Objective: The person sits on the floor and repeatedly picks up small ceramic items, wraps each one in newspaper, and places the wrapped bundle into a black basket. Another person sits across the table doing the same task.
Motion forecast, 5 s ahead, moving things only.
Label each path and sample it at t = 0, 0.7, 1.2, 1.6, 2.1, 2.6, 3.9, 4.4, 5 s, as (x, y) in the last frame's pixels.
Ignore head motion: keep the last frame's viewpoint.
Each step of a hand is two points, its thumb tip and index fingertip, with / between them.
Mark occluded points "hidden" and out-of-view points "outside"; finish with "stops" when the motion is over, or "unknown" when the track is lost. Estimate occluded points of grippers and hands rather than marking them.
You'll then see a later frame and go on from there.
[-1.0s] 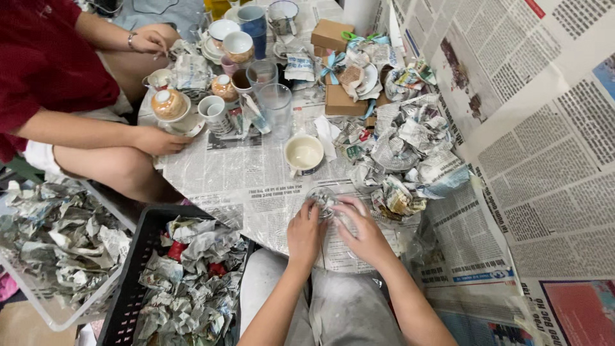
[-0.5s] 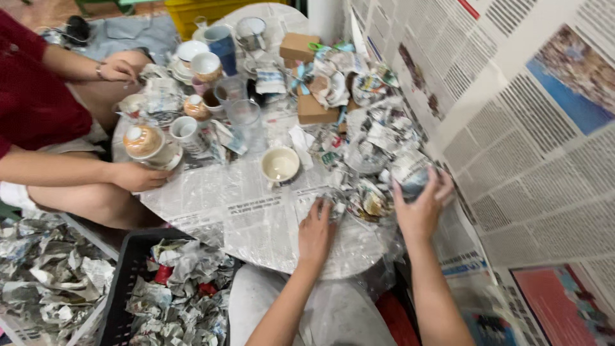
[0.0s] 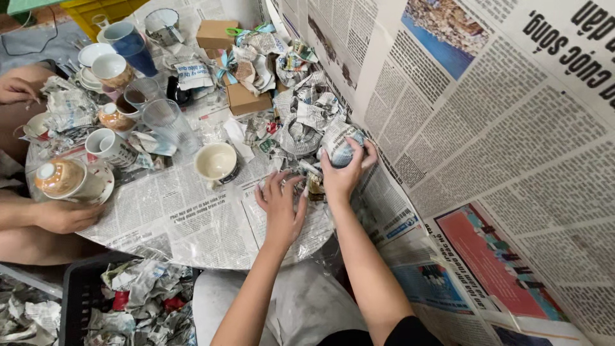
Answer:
blue-patched newspaper bundle: (342, 144) (336, 195) (304, 210) (303, 217) (296, 209) (212, 224) (135, 179) stops
small cup stuffed with newspaper: (282, 185) (269, 195) (269, 195) (269, 195) (269, 195) (269, 195) (269, 195) (270, 188) (266, 186)
cup with yellowish crumpled newspaper: (313, 183) (313, 183) (313, 183) (313, 183) (313, 183) (313, 183) (313, 183) (313, 183) (326, 188)
left hand: (305, 196)/(298, 178) (315, 182)/(336, 182) (285, 192)/(294, 187) (280, 200)/(301, 196) (304, 244)/(265, 187) (216, 248)/(187, 216) (156, 215)/(123, 198) (283, 203)/(253, 176) (315, 208)/(309, 174)
right hand: (324, 154)/(349, 141) (322, 221)/(350, 193) (300, 246)/(302, 183) (298, 246)/(304, 188) (294, 239)/(303, 181) (225, 248)/(216, 195) (172, 202)/(172, 180) (322, 185)/(354, 170) (315, 197)/(346, 186)

